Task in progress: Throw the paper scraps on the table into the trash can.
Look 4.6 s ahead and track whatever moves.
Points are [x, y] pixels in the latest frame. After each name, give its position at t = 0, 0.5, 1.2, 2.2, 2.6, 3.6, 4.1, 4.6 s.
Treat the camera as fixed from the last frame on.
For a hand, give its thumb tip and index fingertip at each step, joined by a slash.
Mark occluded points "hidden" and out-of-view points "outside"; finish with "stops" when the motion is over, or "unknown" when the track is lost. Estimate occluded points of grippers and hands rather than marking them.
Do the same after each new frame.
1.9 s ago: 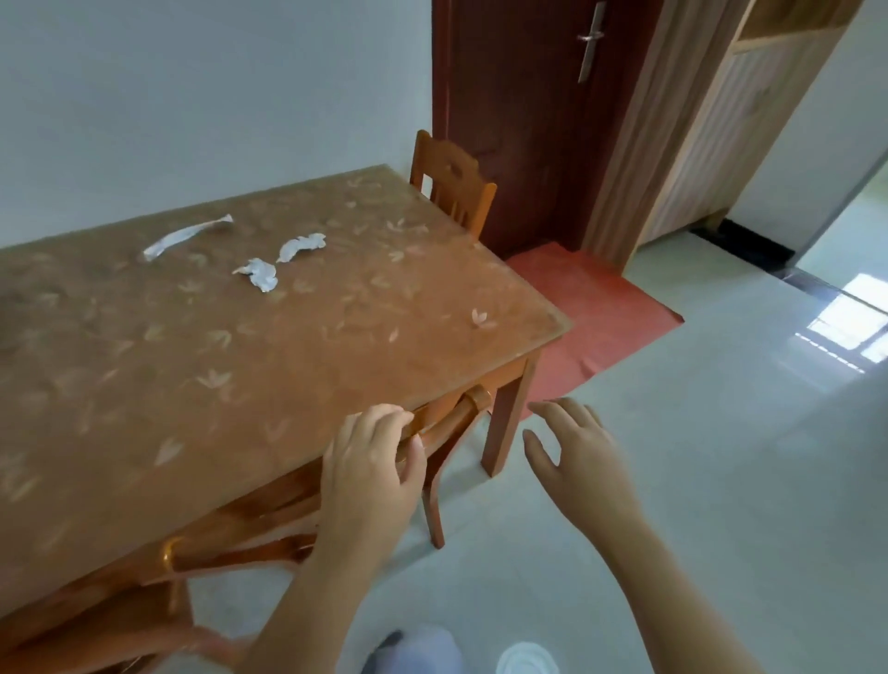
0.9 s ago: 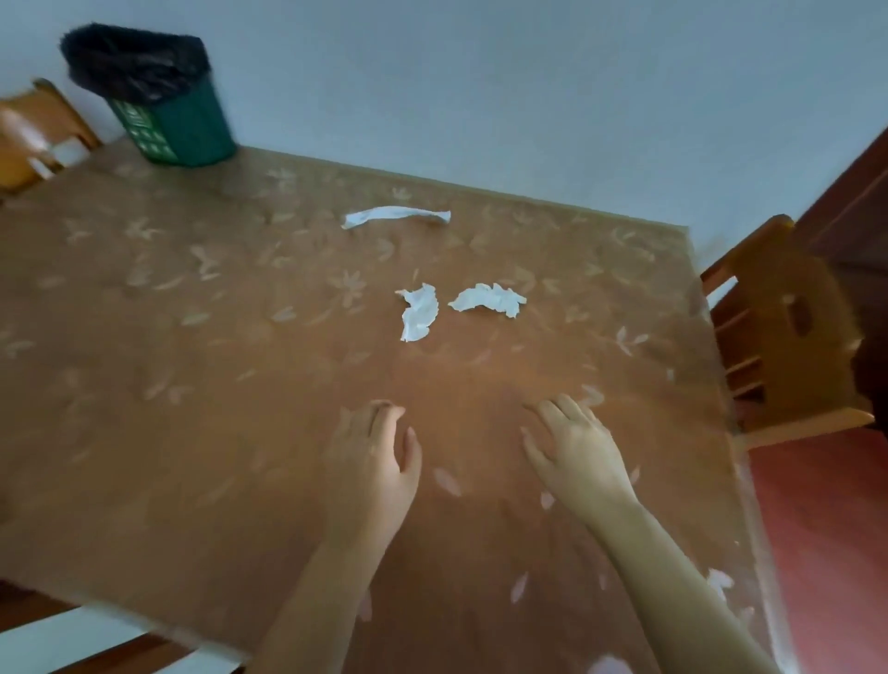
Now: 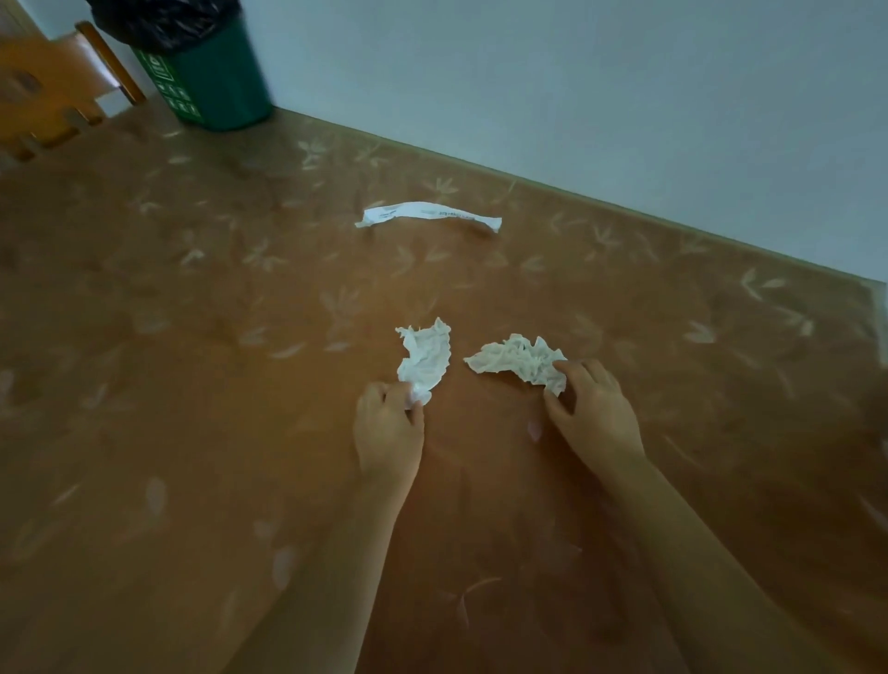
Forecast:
crumpled white tissue scrap: [425, 357] [422, 417] outside hidden hidden outside outside outside
narrow crumpled white tissue scrap: [540, 364] [535, 386] [489, 598] hidden outside outside outside outside
small white tissue scrap: [494, 359] [494, 371] [516, 405] stops
left hand: [410, 403]/[413, 396] [401, 465]/[417, 458] outside unknown
right hand: [550, 388]/[558, 363] [553, 415]/[547, 416] [544, 664]/[533, 654] unknown

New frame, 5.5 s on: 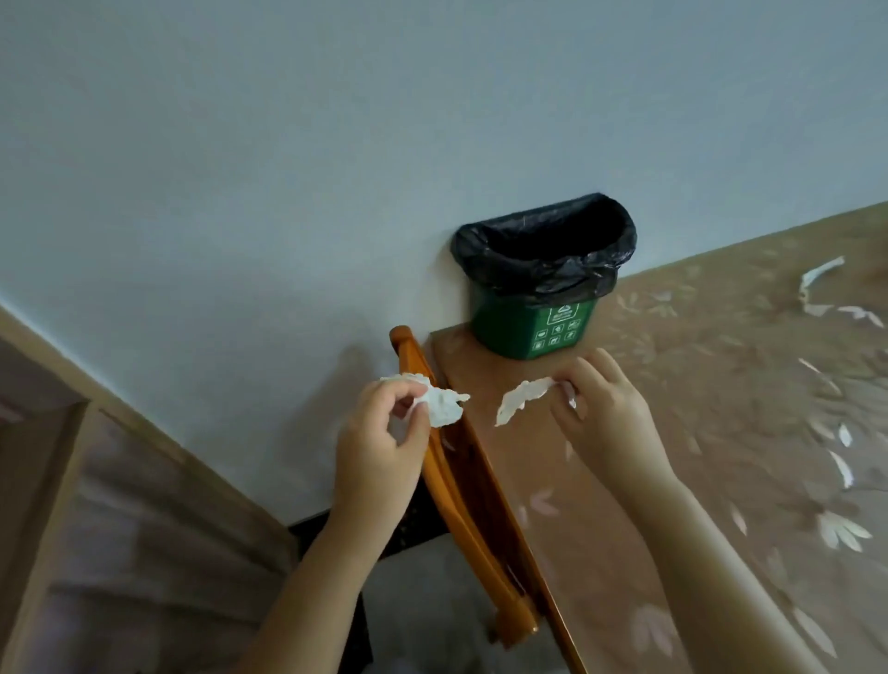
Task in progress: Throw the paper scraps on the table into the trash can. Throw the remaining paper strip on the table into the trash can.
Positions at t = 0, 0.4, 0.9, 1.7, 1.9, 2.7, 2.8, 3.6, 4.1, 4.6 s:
crumpled white tissue scrap: [437, 403] [470, 282] [476, 218] [550, 228] [547, 227] hidden hidden hidden hidden hidden
narrow crumpled white tissue scrap: [524, 395] [546, 269] [540, 235] [522, 238] [518, 238] hidden hidden hidden hidden hidden
left hand: [421, 401]/[422, 385] [453, 282]/[457, 270] [465, 218]/[470, 206] [542, 229]/[544, 220] [562, 281]/[568, 266] outside outside unknown
right hand: [560, 387]/[557, 382] [581, 263]/[577, 260] [570, 219]/[578, 206] [610, 279]/[623, 265] [617, 315]/[633, 297] outside outside unknown

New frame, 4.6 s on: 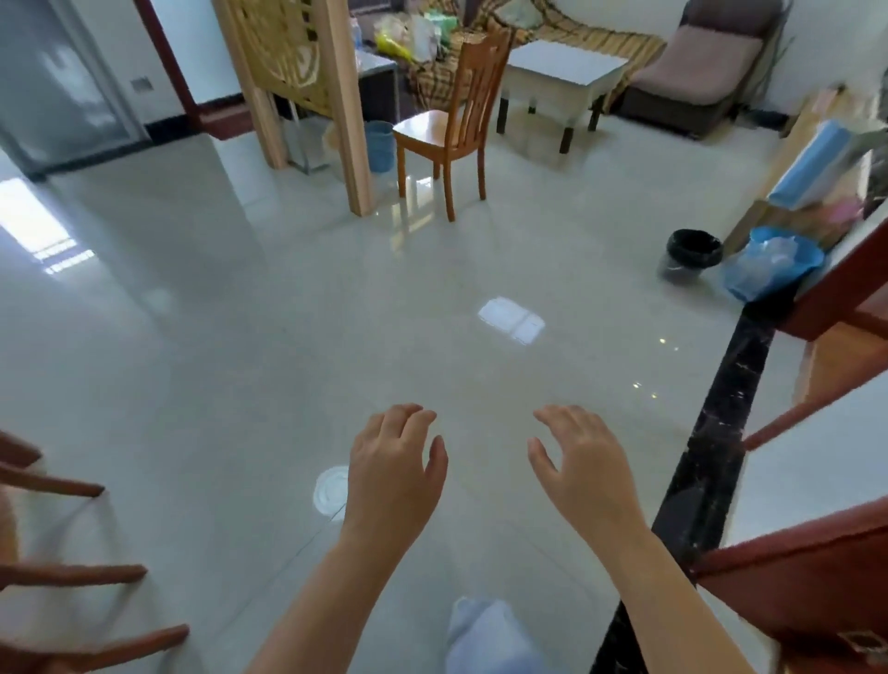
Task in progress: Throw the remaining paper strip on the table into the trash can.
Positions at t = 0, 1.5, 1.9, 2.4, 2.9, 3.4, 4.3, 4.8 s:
left hand: [430, 447]/[429, 425] outside outside outside outside outside outside outside
right hand: [536, 445]/[540, 419] outside outside outside outside outside outside outside

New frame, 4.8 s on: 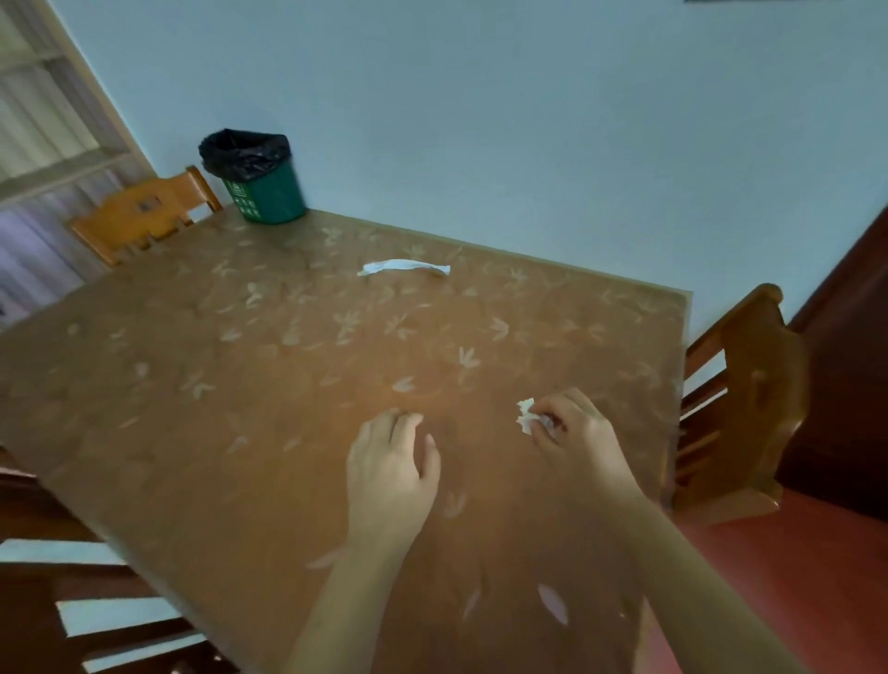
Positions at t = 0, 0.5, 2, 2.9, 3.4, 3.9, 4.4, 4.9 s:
small white tissue scrap: [530, 416] [493, 322] [507, 344] [528, 659] outside outside outside outside
long white paper strip: [404, 264] [404, 264] [392, 376] outside outside outside outside outside
left hand: [422, 444]/[415, 423] [429, 319]/[423, 308] [457, 361]/[458, 355] outside outside outside outside outside
right hand: [531, 421]/[529, 417] [492, 323]/[491, 319] [504, 342]/[505, 339] outside/[519, 667] outside outside outside outside

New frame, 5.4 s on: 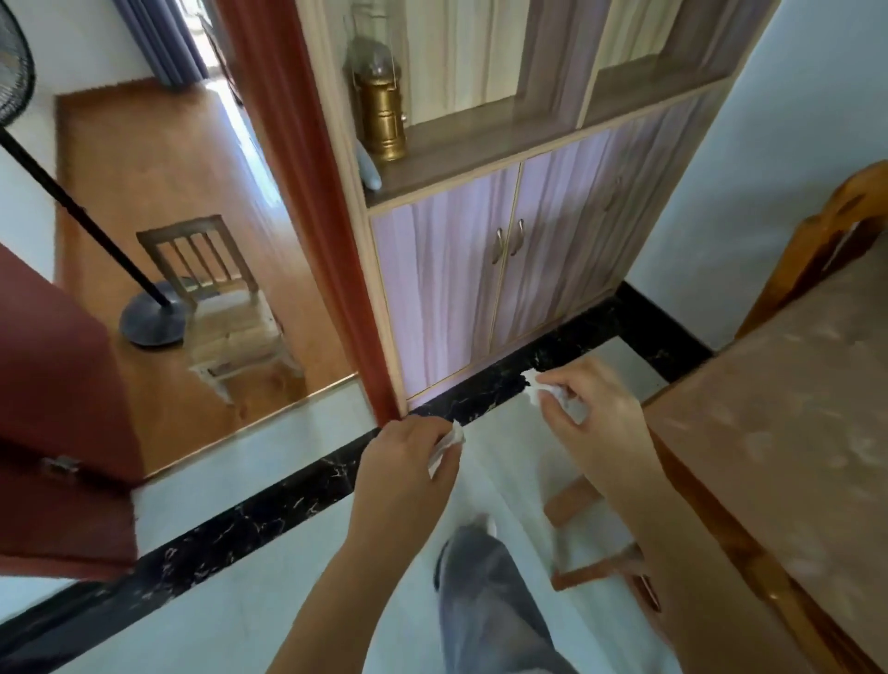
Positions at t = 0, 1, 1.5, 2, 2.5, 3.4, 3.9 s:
small white tissue scrap: [540, 389] [731, 134] outside outside outside hidden hidden
long white paper strip: [445, 443] [676, 121] [846, 98] outside outside outside outside
left hand: [452, 444]/[449, 439] [676, 124]/[678, 119] [847, 102]/[850, 98] outside outside outside outside
right hand: [543, 393]/[539, 382] [728, 136]/[735, 130] outside outside outside outside outside

